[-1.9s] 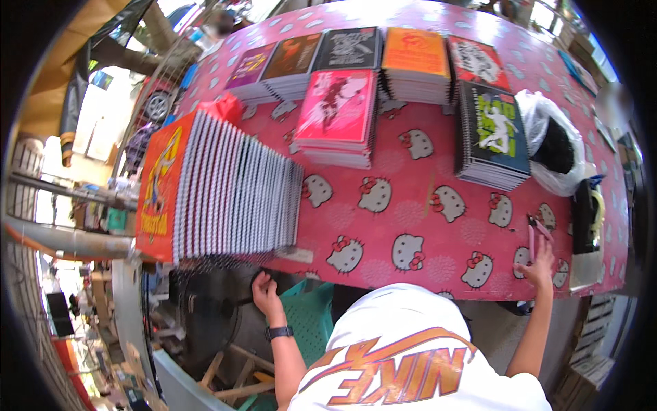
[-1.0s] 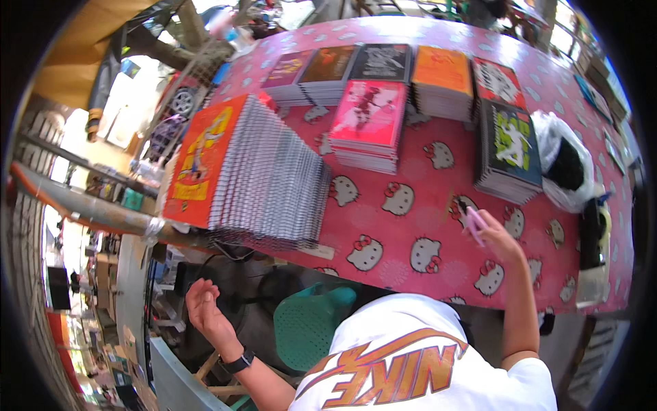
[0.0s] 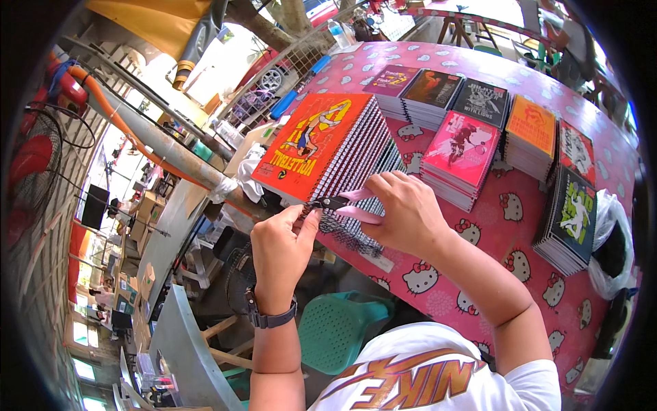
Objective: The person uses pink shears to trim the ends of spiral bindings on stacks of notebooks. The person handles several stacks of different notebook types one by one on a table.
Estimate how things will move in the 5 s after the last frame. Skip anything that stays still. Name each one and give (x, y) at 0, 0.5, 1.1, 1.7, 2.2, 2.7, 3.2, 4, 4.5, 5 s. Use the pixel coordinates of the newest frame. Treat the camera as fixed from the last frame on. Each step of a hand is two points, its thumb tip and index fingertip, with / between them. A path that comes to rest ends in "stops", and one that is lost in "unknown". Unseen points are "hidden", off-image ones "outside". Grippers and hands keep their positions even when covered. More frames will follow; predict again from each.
pink-handled shears: (346, 203) (348, 209) (352, 204) (358, 201) (358, 203) (356, 208) (383, 193) hidden hidden (424, 264)
left hand: (317, 211)/(307, 212) (315, 216)/(310, 216) (315, 214)/(309, 214) (318, 217)/(312, 219) (318, 215)/(313, 219) (319, 219)/(315, 223) (324, 220)/(319, 210) (345, 289)/(341, 276) (340, 289)/(337, 280) (379, 294)/(385, 301)
right hand: (366, 220)/(371, 191) (369, 229)/(368, 196) (375, 219)/(378, 189) (379, 217)/(375, 190) (376, 218)/(382, 191) (377, 222)/(378, 204) (392, 215)/(394, 194) (359, 259)/(347, 254) (362, 264)/(349, 265) (435, 256)/(416, 263)

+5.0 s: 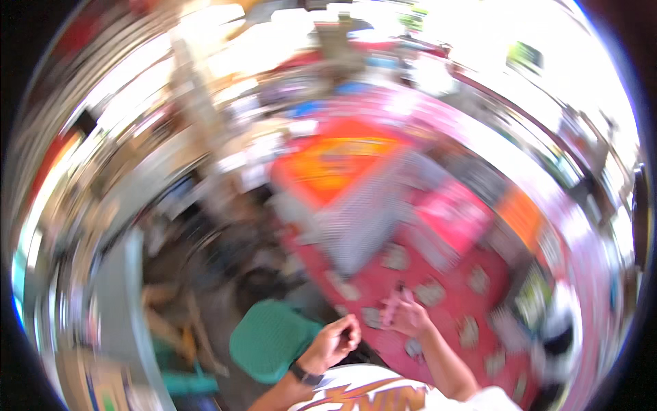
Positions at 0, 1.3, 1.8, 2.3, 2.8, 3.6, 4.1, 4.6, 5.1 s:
pink-handled shears: (392, 305) (448, 323) (378, 239) (375, 240) (413, 241) (444, 307) (426, 300) (381, 235) (373, 238)
left hand: (349, 318)/(352, 327) (339, 294)/(347, 280) (347, 237)/(334, 233) (347, 241)/(334, 240) (342, 248)/(331, 225) (308, 400)/(310, 399) (317, 289)/(315, 281) (348, 235)/(336, 229) (342, 235)/(332, 230)
right hand: (405, 302)/(384, 301) (433, 334)/(437, 321) (385, 253)/(393, 234) (383, 260)/(393, 235) (406, 254)/(410, 238) (435, 312)/(443, 297) (422, 309)/(429, 292) (386, 250)/(393, 228) (378, 244)/(391, 236)

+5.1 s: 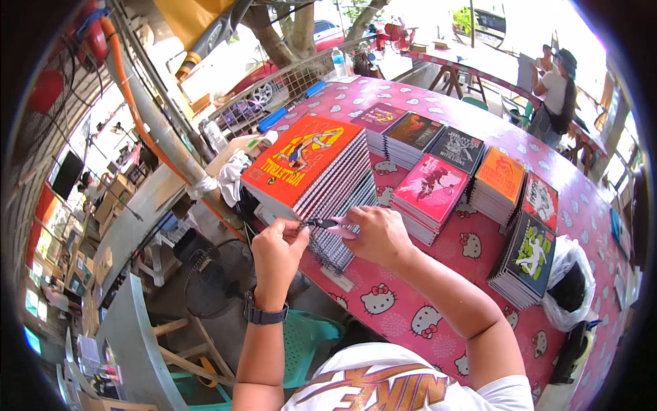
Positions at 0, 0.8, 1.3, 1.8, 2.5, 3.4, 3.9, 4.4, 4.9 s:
pink-handled shears: (337, 225) (336, 227) (341, 228) (334, 232) (340, 233) (333, 239) (332, 240) (369, 250) (379, 264)
bunch of black spiral offcuts: hidden (293, 234) (288, 237) (295, 237) (290, 238) (289, 238) (289, 238) (306, 251) (325, 267)
left hand: (307, 229)/(297, 227) (307, 233)/(298, 232) (303, 233)/(295, 234) (310, 234)/(298, 243) (306, 236)/(290, 242) (306, 237)/(291, 247) (304, 236)/(293, 250) (305, 233)/(305, 249) (340, 264)/(339, 273)
right hand: (343, 230)/(354, 220) (345, 240)/(354, 219) (343, 240)/(356, 221) (340, 250)/(350, 236) (340, 240)/(354, 227) (336, 248)/(347, 233) (332, 249)/(345, 243) (372, 261)/(381, 250) (379, 276)/(391, 262)

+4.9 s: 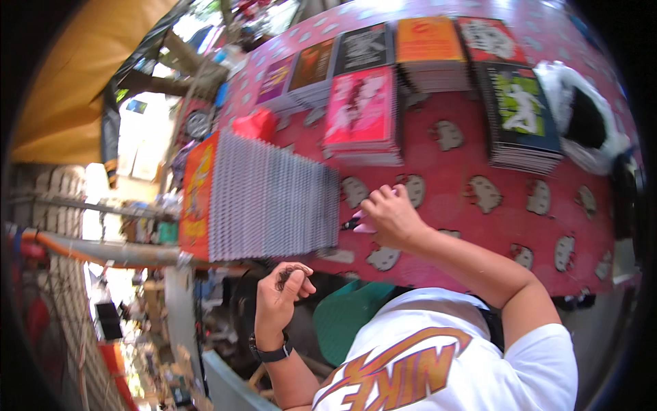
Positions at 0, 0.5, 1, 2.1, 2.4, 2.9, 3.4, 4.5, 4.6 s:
pink-handled shears: (358, 222) (387, 226) (420, 231) (306, 248) (291, 239) (295, 240) (299, 239) (307, 239) (308, 239)
bunch of black spiral offcuts: (286, 277) (455, 212) hidden hidden hidden hidden hidden hidden hidden
left hand: (297, 267)/(308, 271) (460, 224)/(456, 192) (369, 262)/(366, 246) (280, 251)/(273, 252) (279, 252)/(274, 254) (279, 253)/(274, 254) (280, 254)/(276, 254) (288, 253)/(285, 261) (288, 253)/(285, 262)
right hand: (369, 230)/(371, 209) (462, 189)/(447, 198) unknown

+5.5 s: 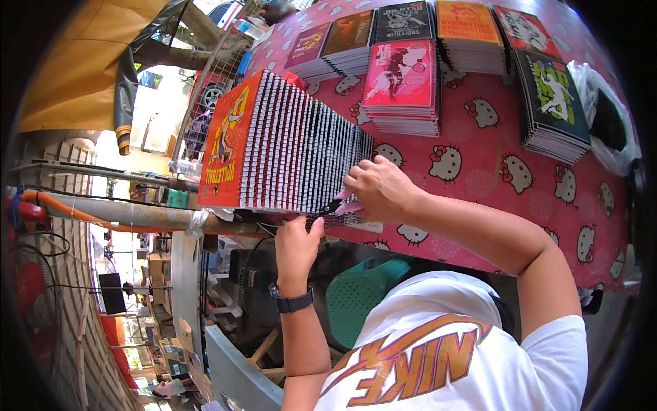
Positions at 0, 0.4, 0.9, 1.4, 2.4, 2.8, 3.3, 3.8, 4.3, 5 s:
pink-handled shears: (342, 202) (344, 201) (345, 205) (347, 205) (444, 177) (444, 177) (437, 182) (405, 182) (360, 205) (355, 204)
bunch of black spiral offcuts: (310, 223) (311, 223) (311, 224) (314, 223) (440, 210) hidden hidden hidden hidden hidden
left hand: (320, 218)/(312, 230) (322, 218)/(315, 230) (322, 218)/(318, 235) (325, 218)/(320, 235) (439, 218)/(428, 195) (409, 213)/(404, 195) (344, 234)/(331, 230) (338, 218)/(329, 220) stops
right hand: (354, 210)/(359, 191) (360, 208)/(359, 186) (359, 213)/(361, 196) (360, 212)/(363, 194) (440, 185)/(425, 202) unknown

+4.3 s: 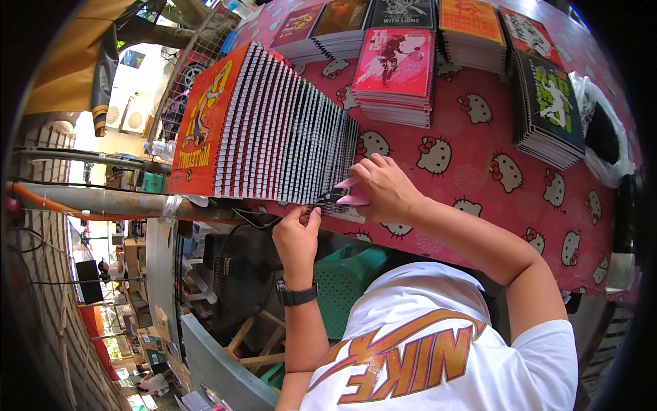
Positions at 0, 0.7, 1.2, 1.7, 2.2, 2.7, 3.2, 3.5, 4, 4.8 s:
pink-handled shears: (344, 194) (338, 193) (340, 192) (344, 190) (340, 197) (342, 196) (345, 195) (345, 194) (352, 198) (435, 174)
bunch of black spiral offcuts: hidden hidden hidden (308, 217) (308, 215) (310, 212) (308, 214) (308, 213) (309, 211) (462, 186)
left hand: (317, 208)/(309, 210) (316, 209)/(309, 211) (318, 209)/(312, 212) (320, 207)/(310, 213) (321, 210)/(311, 215) (321, 208)/(311, 213) (320, 210)/(307, 220) (316, 210)/(308, 223) (319, 208)/(322, 224) (420, 199)/(408, 176)
right hand: (355, 203)/(358, 178) (350, 199)/(357, 178) (356, 198)/(354, 176) (356, 200)/(359, 179) (352, 207)/(363, 191) (349, 202)/(356, 184) (354, 204)/(358, 182) (353, 202)/(356, 182) (365, 208)/(369, 194) (471, 157)/(457, 169)

